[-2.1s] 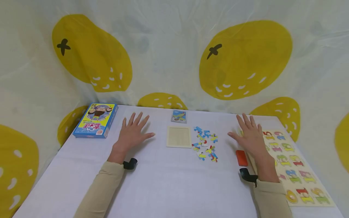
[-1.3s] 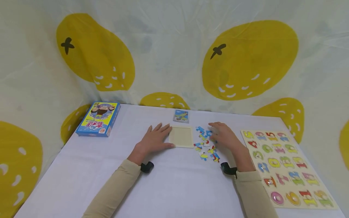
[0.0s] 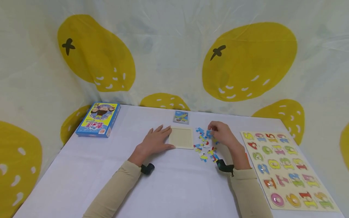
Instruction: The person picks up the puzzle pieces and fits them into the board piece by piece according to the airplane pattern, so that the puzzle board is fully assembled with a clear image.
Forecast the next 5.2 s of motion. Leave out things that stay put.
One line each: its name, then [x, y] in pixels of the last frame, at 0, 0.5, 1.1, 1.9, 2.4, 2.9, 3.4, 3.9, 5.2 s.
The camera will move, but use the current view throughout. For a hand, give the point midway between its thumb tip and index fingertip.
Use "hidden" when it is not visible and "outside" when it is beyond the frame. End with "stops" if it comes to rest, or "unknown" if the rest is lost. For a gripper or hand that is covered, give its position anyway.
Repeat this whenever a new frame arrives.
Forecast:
blue corner jigsaw piece: [209, 134] [203, 129] [189, 131] [179, 133] [175, 132] stops
right hand: [213, 132] [205, 127] [194, 129] [183, 129] [181, 129] [180, 129] [180, 129] [180, 129] [186, 128]

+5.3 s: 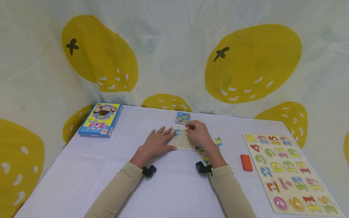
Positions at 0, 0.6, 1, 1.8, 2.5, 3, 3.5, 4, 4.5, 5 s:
blue edge jigsaw piece: hidden hidden [201, 131] [201, 131] [196, 129] [187, 131] [183, 132] stops
right hand: [190, 129] [201, 127] [206, 131] [207, 131] [202, 127] [193, 130] [189, 130] stops

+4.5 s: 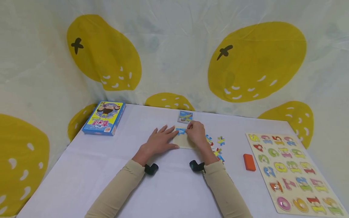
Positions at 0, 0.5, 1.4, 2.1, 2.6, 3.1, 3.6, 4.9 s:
right hand: [190, 130] [191, 131] [192, 131] [193, 132] [192, 132] [194, 128] [206, 125] [215, 136]

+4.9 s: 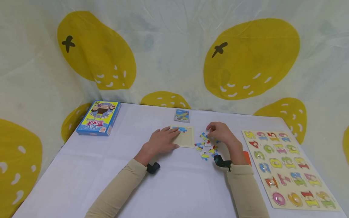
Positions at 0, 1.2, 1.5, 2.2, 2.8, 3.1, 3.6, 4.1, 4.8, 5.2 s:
right hand: [211, 134] [205, 140] [211, 135] [221, 134] [217, 141] [215, 145] [217, 145] [219, 152] [219, 160] [219, 160]

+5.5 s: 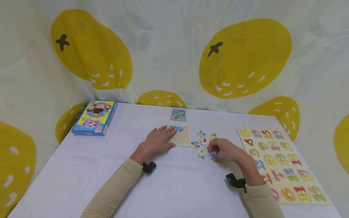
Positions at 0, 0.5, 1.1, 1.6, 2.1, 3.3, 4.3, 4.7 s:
blue, yellow and red corner jigsaw piece: [210, 150] [205, 144] [192, 131] [185, 130] stops
right hand: [216, 158] [208, 147] [195, 131] [189, 128] [189, 128] [191, 128] [212, 125] [207, 132]

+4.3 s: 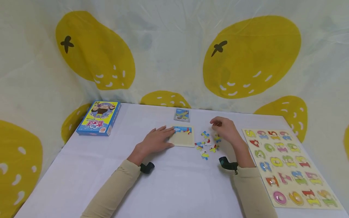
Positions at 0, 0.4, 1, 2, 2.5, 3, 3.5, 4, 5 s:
blue and yellow-green jigsaw piece: [206, 135] [206, 135] [203, 133] [178, 135] stops
right hand: [216, 125] [211, 133] [208, 132] [184, 135] stops

